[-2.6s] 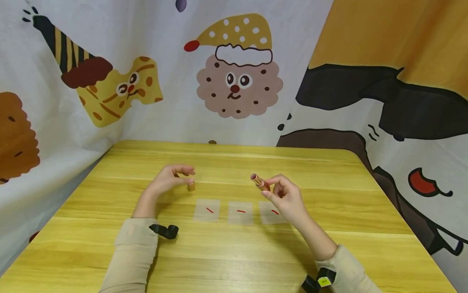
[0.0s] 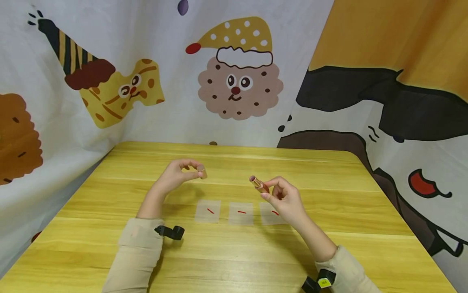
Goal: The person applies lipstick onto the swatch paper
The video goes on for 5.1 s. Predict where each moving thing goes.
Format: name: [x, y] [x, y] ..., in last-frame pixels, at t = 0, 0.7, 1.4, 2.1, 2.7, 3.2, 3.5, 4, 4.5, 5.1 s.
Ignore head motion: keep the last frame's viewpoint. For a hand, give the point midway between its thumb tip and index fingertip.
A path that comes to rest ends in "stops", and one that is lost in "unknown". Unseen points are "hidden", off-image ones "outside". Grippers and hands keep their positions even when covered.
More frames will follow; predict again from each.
rose-gold lipstick tube: hidden hidden [257, 186] [257, 187] [257, 188] [257, 190] [258, 191] [260, 192] [261, 193] [272, 192]
rose-gold lipstick cap: [202, 173] [211, 165] [222, 166] [233, 172] [240, 177] [243, 179] [246, 181] [250, 186] [251, 186] [266, 184]
left hand: [204, 173] [211, 165] [222, 166] [233, 171] [240, 176] [244, 179] [245, 181] [250, 185] [251, 184] [267, 181]

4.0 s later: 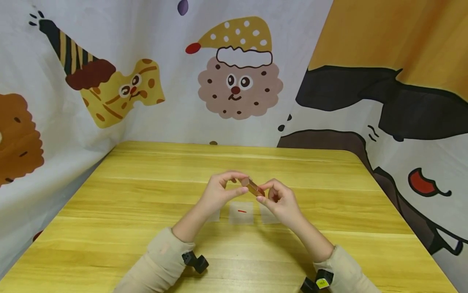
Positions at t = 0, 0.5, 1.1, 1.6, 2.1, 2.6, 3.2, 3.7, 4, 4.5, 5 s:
rose-gold lipstick tube: [260, 191] [261, 192] [271, 191] [282, 190] [289, 192] [292, 195] [292, 200] [292, 203] stops
rose-gold lipstick cap: [250, 185] [250, 185] [266, 183] [280, 180] [288, 183] [293, 187] [294, 192] [294, 195] stops
left hand: [250, 184] [251, 183] [267, 181] [282, 177] [291, 179] [296, 184] [298, 190] [298, 193] stops
right hand: [260, 195] [260, 194] [272, 193] [284, 192] [291, 194] [294, 197] [294, 202] [294, 206] stops

